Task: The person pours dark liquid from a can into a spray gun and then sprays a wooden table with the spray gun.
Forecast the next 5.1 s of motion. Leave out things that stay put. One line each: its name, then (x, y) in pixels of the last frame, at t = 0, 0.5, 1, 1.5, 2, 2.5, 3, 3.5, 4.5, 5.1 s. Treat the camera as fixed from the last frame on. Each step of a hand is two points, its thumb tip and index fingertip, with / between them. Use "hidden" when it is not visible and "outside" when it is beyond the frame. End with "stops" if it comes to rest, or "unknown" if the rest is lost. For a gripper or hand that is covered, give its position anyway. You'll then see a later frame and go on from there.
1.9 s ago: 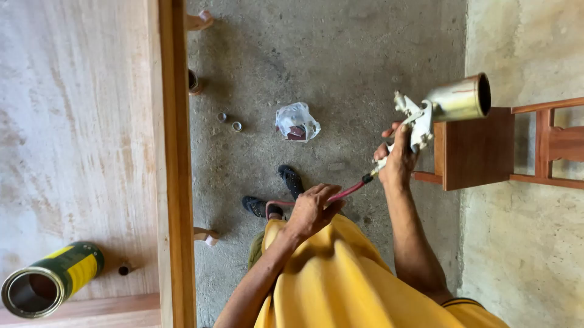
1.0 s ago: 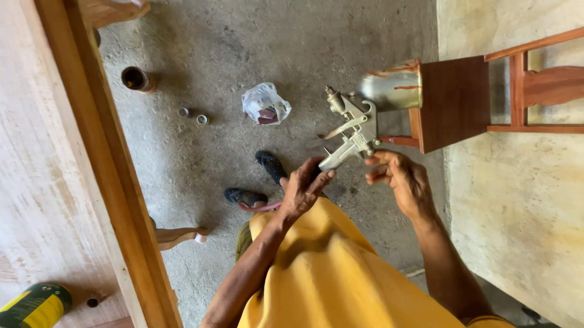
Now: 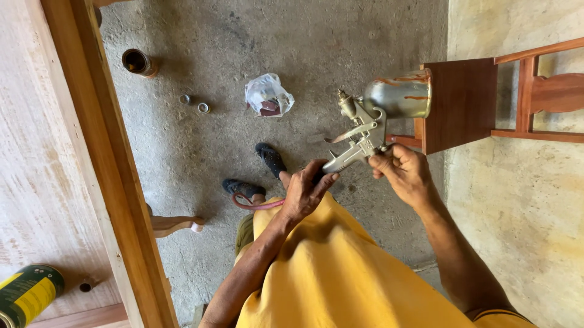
metal spray gun with cup: (377, 118) (378, 122) (381, 125) (377, 126) (393, 124) (391, 124) (390, 126) (379, 113) (375, 108) (386, 116)
red air hose: (260, 206) (259, 207) (260, 207) (279, 213) (280, 201) (258, 195) (253, 190) (281, 194) stops
left hand: (336, 177)/(328, 163) (336, 179)/(329, 165) (340, 183)/(332, 168) (331, 171)/(342, 177) (335, 188)/(335, 177) (336, 179)/(344, 175) (344, 183)/(346, 171) (341, 176)/(333, 157) (338, 172)/(330, 152) (346, 178)/(338, 157)
right hand: (376, 160)/(376, 165) (373, 167)/(380, 165) (365, 170)/(379, 168) (338, 157)/(340, 136) (354, 146)/(354, 141) (357, 149)/(352, 146) (347, 154)/(352, 136) (384, 156)/(373, 152) (376, 151)/(372, 148) (346, 151)/(355, 116)

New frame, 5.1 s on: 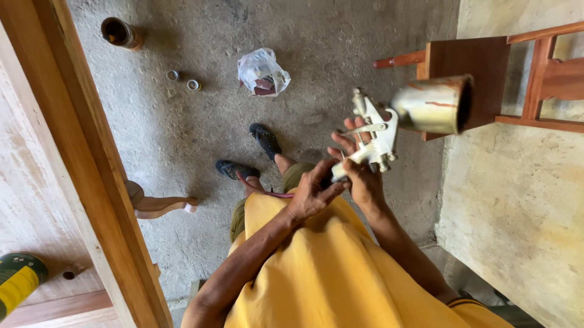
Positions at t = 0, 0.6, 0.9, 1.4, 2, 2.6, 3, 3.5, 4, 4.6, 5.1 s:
metal spray gun with cup: (394, 124) (410, 120) (395, 105) (243, 147) (150, 201) (158, 233) (202, 202) (216, 177) (217, 170) (219, 170) (217, 162)
red air hose: (276, 194) (283, 191) (285, 192) (248, 238) (125, 279) (156, 276) (165, 238) (178, 219) (176, 218) (173, 216) (171, 215)
small metal nozzle cap: (69, 274) (69, 274) (69, 274) (69, 274) (71, 265) (73, 243) (127, 215) (182, 194) (176, 191) (189, 182) (178, 177)
left hand: (345, 182)/(339, 159) (350, 176)/(337, 154) (351, 170)/(338, 148) (157, 231)/(148, 224) (40, 279)/(38, 281) (66, 268)/(54, 250) (107, 219)/(105, 200) (167, 194)/(176, 193) (168, 202)/(163, 194) (176, 178)/(183, 192) (174, 195)/(174, 184)
right hand: (350, 159)/(362, 121) (371, 140)/(364, 140) (352, 135)/(365, 112) (230, 184)/(232, 161) (165, 238)/(160, 224) (169, 266)/(161, 254) (204, 236)/(197, 228) (216, 215)/(204, 193) (211, 210)/(207, 201) (212, 207)/(203, 190) (212, 204)/(206, 191)

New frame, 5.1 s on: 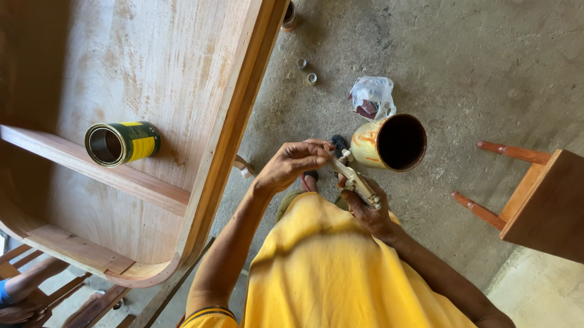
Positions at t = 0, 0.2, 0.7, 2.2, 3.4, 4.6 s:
metal spray gun with cup: (369, 162) (369, 159) (372, 163) (377, 171) (393, 176) (394, 171)
red air hose: (305, 182) (305, 181) (304, 178) (309, 182) hidden (301, 167)
small metal nozzle cap: (328, 155) (328, 151) (328, 153) (331, 162) (350, 155) (351, 152)
left hand: (322, 169)/(328, 161) (326, 156)/(329, 144) (322, 162)/(331, 147) (326, 168)/(335, 157) (340, 162)/(341, 139) (345, 154)/(343, 138)
right hand: (343, 193)/(343, 179) (343, 190)/(341, 179) (345, 191)/(343, 181) (348, 198)/(349, 180) (358, 195)/(359, 186) (359, 193)/(359, 182)

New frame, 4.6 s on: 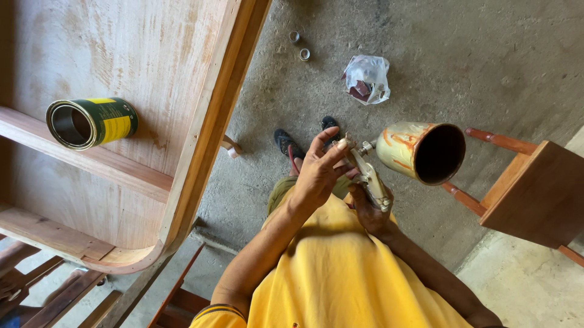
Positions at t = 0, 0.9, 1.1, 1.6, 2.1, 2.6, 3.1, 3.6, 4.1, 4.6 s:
metal spray gun with cup: (388, 164) (358, 135) (340, 118) (275, 109) (241, 131) (219, 130) (226, 128) (230, 128) (233, 129) (237, 127)
red air hose: (293, 160) (261, 175) (241, 180) (189, 179) (183, 180) (215, 188) (225, 185) (226, 183) (228, 183) (231, 182)
green and yellow can: (92, 122) (92, 122) (92, 122) (61, 142) (35, 147) (35, 152) (97, 115) (110, 100) (112, 96) (111, 93)
small metal nozzle cap: (345, 145) (312, 128) (297, 109) (242, 104) (215, 130) (196, 127) hidden hidden hidden hidden
left hand: (339, 147)/(336, 131) (298, 135)/(295, 117) (163, 158)/(150, 164) (88, 149)/(45, 172) (73, 145)/outside (94, 167)/outside (154, 137)/(78, 105) (169, 123)/(147, 96) (169, 123)/(144, 96) (164, 116)/(147, 95)
right hand: (352, 187)/(352, 175) (329, 169)/(331, 150) (312, 155)/(315, 133) (257, 145)/(265, 128) (231, 161)/(231, 152) (214, 158)/(217, 146) (218, 153)/(222, 138) (220, 151)/(225, 135) (220, 151)/(227, 137) (223, 151)/(232, 137)

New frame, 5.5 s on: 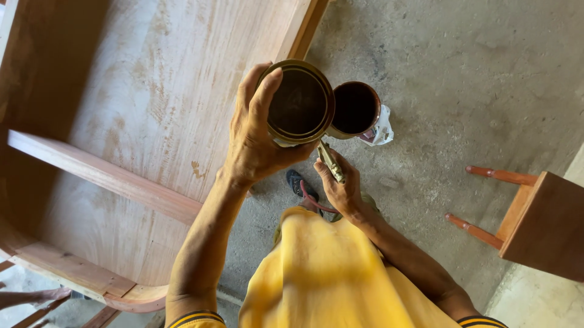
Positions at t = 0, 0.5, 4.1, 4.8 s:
metal spray gun with cup: (339, 137) (456, 137) (370, 319) (411, 258)
red air hose: (315, 202) (356, 199) (272, 306) (304, 263)
green and yellow can: (292, 103) (264, 135) hidden hidden
small metal nozzle cap: hidden (429, 118) (343, 294) (391, 238)
left hand: (314, 134)/(276, 71) (297, 168)/(242, 122) unknown
right hand: (317, 163)/(321, 153) (414, 153)/(414, 153) (346, 316)/(347, 302) (374, 258)/(374, 255)

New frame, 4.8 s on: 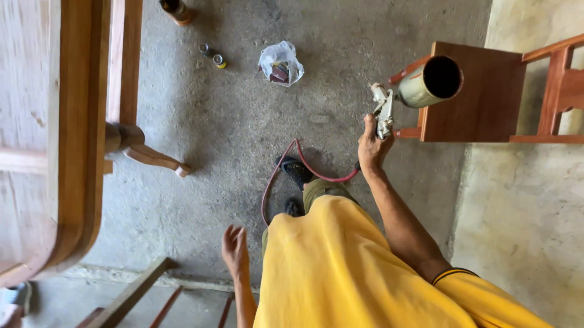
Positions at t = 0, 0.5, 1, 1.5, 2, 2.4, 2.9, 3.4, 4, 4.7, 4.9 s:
metal spray gun with cup: (401, 98) (383, 121) (376, 135) (373, 140) (380, 142) (369, 118) outside (93, 59) (66, 109) (79, 113) hidden
red air hose: (303, 159) (290, 151) (288, 170) (289, 177) (299, 180) (287, 198) (269, 181) (234, 196) (238, 206) (234, 205) (229, 197)
small metal nozzle cap: (378, 89) (361, 110) (349, 127) (348, 133) (359, 131) (337, 113) outside hidden hidden hidden hidden
left hand: (241, 232)/(232, 226) (347, 172)/(347, 160) (357, 173)/(367, 159) (357, 175)/(366, 165) (316, 194)/(318, 180) (322, 218)/(327, 207) (227, 249)/(222, 251) (220, 268)/(215, 270) stops
right hand: (369, 117)/(368, 121) (352, 139)/(358, 148) (341, 162)/(343, 164) (336, 171)/(345, 171) (348, 159)/(356, 164) (342, 142)/(338, 141) (213, 19)/(219, 8) (72, 71)/(93, 74) (58, 127)/(68, 119) (66, 134)/(75, 129) (74, 117)/(86, 114)

